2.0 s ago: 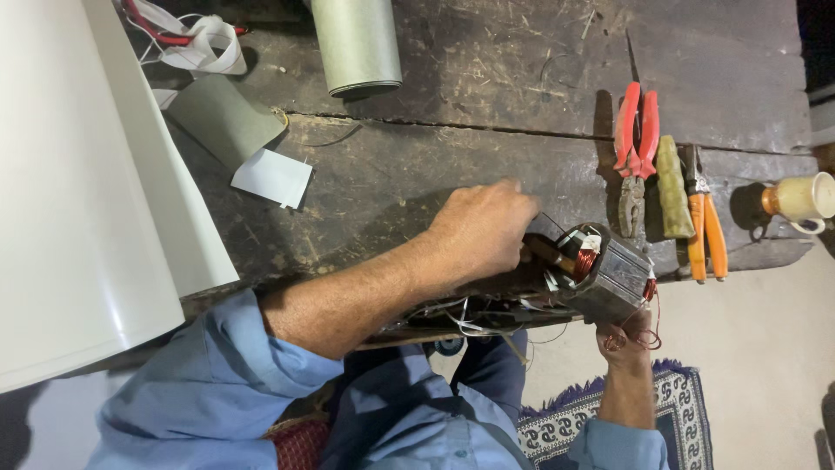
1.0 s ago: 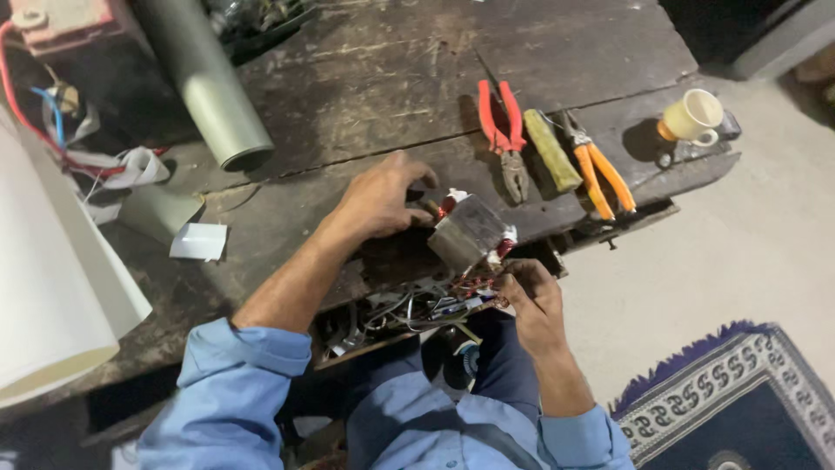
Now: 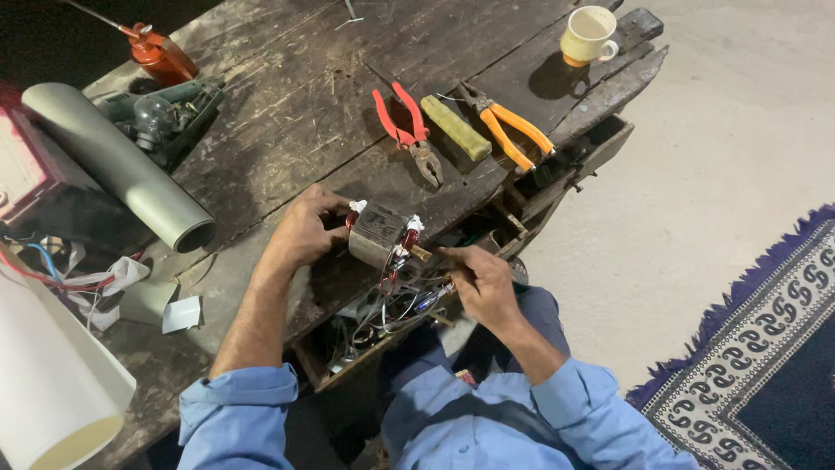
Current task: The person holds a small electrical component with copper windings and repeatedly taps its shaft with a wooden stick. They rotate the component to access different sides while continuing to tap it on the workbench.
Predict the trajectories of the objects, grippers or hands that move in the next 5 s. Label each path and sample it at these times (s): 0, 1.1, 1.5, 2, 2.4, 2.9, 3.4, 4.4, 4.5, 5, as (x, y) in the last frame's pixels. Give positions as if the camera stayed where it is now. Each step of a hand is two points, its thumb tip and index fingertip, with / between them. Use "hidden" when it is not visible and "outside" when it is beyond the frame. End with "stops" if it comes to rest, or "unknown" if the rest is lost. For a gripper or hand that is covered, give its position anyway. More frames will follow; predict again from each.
motor stator with copper windings and wooden peg: (381, 236) (391, 233) (395, 233) (384, 235) (386, 232) (387, 236) (389, 230) (395, 228) stops
left hand: (359, 228)/(355, 203) (360, 237)/(361, 213) (359, 238)/(363, 214) (348, 252)/(332, 188) (427, 259)/(399, 219) (413, 259)/(398, 224) (427, 274)/(398, 215) (430, 266)/(443, 261) (432, 268)/(439, 262) (427, 270)/(432, 260)
right hand: (454, 268)/(444, 249) (485, 253)/(482, 248) (523, 254)/(520, 253) (472, 265)/(457, 246) (463, 259)/(463, 269) (465, 271)/(482, 292) (523, 299)/(532, 262) (419, 258)/(385, 218) (420, 256)/(391, 215) (438, 282)/(431, 277)

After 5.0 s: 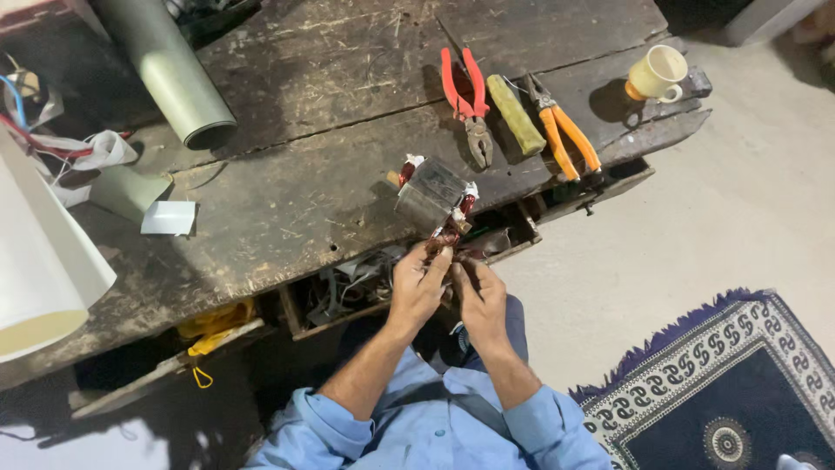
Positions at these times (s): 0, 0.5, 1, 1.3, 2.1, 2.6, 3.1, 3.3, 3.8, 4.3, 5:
motor stator with copper windings and wooden peg: (433, 197) (428, 195) (423, 200) (422, 199) (427, 196) (433, 195) (432, 201) (456, 207) (511, 248) (493, 275) (469, 290)
left hand: (449, 247)/(455, 239) (449, 238)/(451, 244) (451, 242)/(454, 240) (449, 243)/(449, 248) (447, 242)/(446, 245) (442, 254)/(435, 246) (408, 261)/(409, 252) (417, 272)/(420, 265) (436, 287)/(436, 277) (431, 301)/(436, 286) (421, 299)/(433, 283)
right hand: (457, 262)/(449, 255) (490, 223)/(469, 229) (483, 237)/(465, 225) (480, 226)/(465, 223) (463, 222)/(450, 220) (485, 234)/(486, 230) (416, 235)/(452, 176) (438, 252)/(480, 182) (549, 209)/(499, 198) (534, 218)/(472, 219) (514, 310)/(498, 265)

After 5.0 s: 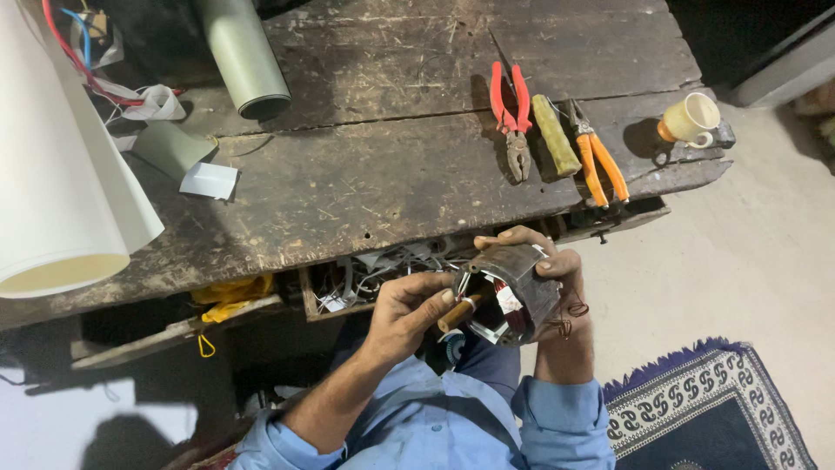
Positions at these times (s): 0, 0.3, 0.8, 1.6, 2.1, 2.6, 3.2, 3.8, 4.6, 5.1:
motor stator with copper windings and wooden peg: (509, 294) (505, 285) (435, 224) (409, 235) (405, 241) (402, 241) (403, 239) (431, 228) (440, 217) (439, 216)
left hand: (449, 297)/(461, 284) (444, 289)/(454, 275) (433, 284)/(415, 170) (403, 277)/(406, 199) (401, 278)/(403, 202) (398, 280)/(400, 203) (398, 278)/(399, 203) (414, 269)/(409, 189) (417, 268)/(361, 188) (427, 263)/(376, 179)
right hand: (553, 318)/(542, 273) (530, 287)/(534, 258) (419, 260)/(465, 186) (475, 261)/(457, 206) (446, 236)/(439, 218) (441, 235)/(439, 224) (440, 235)/(443, 229) (472, 243)/(457, 192) (465, 247)/(476, 205) (461, 253)/(475, 208)

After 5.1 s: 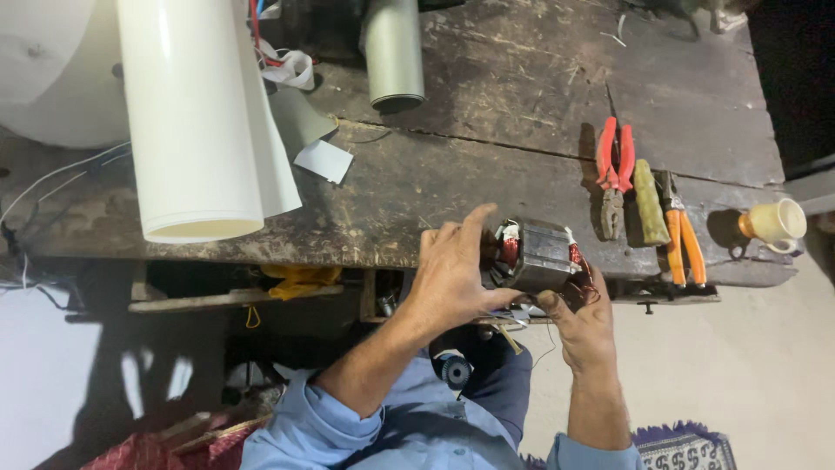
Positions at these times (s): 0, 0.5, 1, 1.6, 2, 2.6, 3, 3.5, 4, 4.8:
motor stator with copper windings and wooden peg: (535, 256) (514, 249) (507, 248) (501, 249) (498, 256) (522, 235) (517, 232) (532, 242) stops
left hand: (518, 301)/(490, 205) (532, 299)/(504, 184) (515, 297)/(504, 204) (511, 300)/(492, 199) (511, 305)/(495, 202) (518, 279)/(508, 174) (509, 276)/(506, 163) (537, 330)/(546, 319) (552, 342)/(542, 339) (504, 299)/(511, 306)
right hand: (546, 297)/(563, 255) (537, 300)/(532, 284) (537, 298)/(539, 273) (536, 282)/(529, 285) (533, 283)/(542, 301) (534, 274)/(530, 294) (542, 355)/(542, 372) (554, 423)/(556, 417) (597, 343)/(600, 340) (539, 324)/(545, 313)

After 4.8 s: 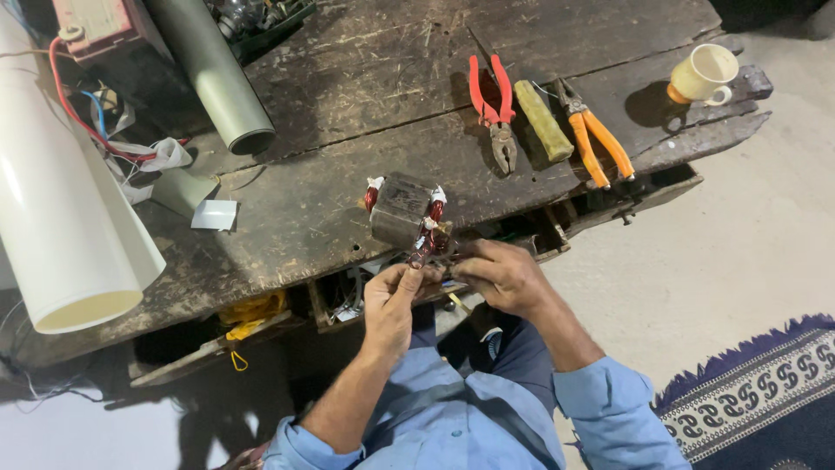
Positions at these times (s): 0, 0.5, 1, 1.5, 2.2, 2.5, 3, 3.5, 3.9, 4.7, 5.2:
left hand: (417, 270)/(433, 273) (346, 239)/(338, 217) (365, 199)/(363, 162) (390, 208)/(400, 160) (347, 210)/(341, 175) (344, 205)/(347, 172) (340, 212)/(347, 205) (346, 221)/(355, 188) (348, 214)/(355, 174) (360, 209)/(363, 181) (436, 242)/(412, 186)
right hand: (461, 281)/(457, 269) (465, 261)/(459, 249) (455, 259)/(454, 248) (435, 253)/(437, 239) (436, 258)/(438, 251) (437, 258)/(430, 231) (427, 259)/(421, 224) (469, 239)/(462, 216) (455, 236)/(445, 216) (516, 273)/(508, 257) (497, 281)/(506, 285)

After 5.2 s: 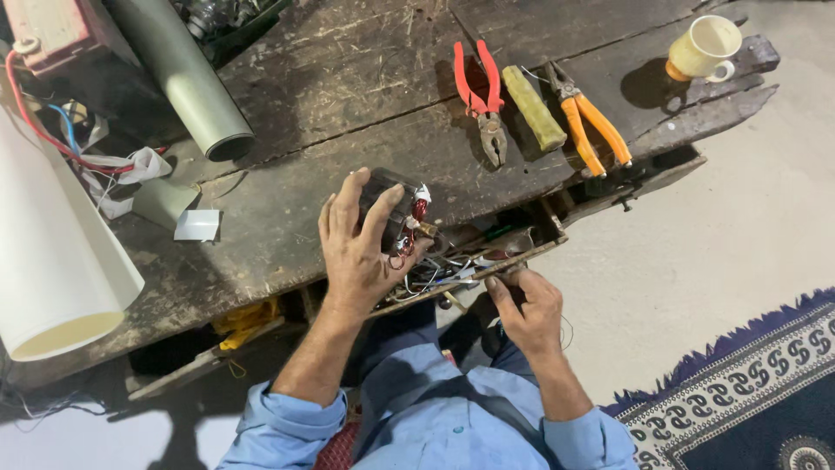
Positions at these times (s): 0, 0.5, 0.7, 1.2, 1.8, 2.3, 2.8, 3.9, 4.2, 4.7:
left hand: (425, 243)/(395, 187) (414, 239)/(396, 193) (415, 238)/(399, 191) (421, 265)/(345, 215) (318, 280)/(301, 268) (322, 285)/(305, 280) (320, 278)/(309, 272) (450, 273)/(466, 251) (453, 287)/(464, 272) (472, 281)/(484, 258)
right hand: (491, 279)/(501, 282) (499, 299)/(518, 322) (519, 314)/(536, 338) (483, 274)/(502, 240) (411, 249)/(414, 157) (426, 253)/(407, 170) (396, 245)/(399, 161) (530, 298)/(528, 285) (544, 285)/(544, 273) (497, 345)/(490, 332)

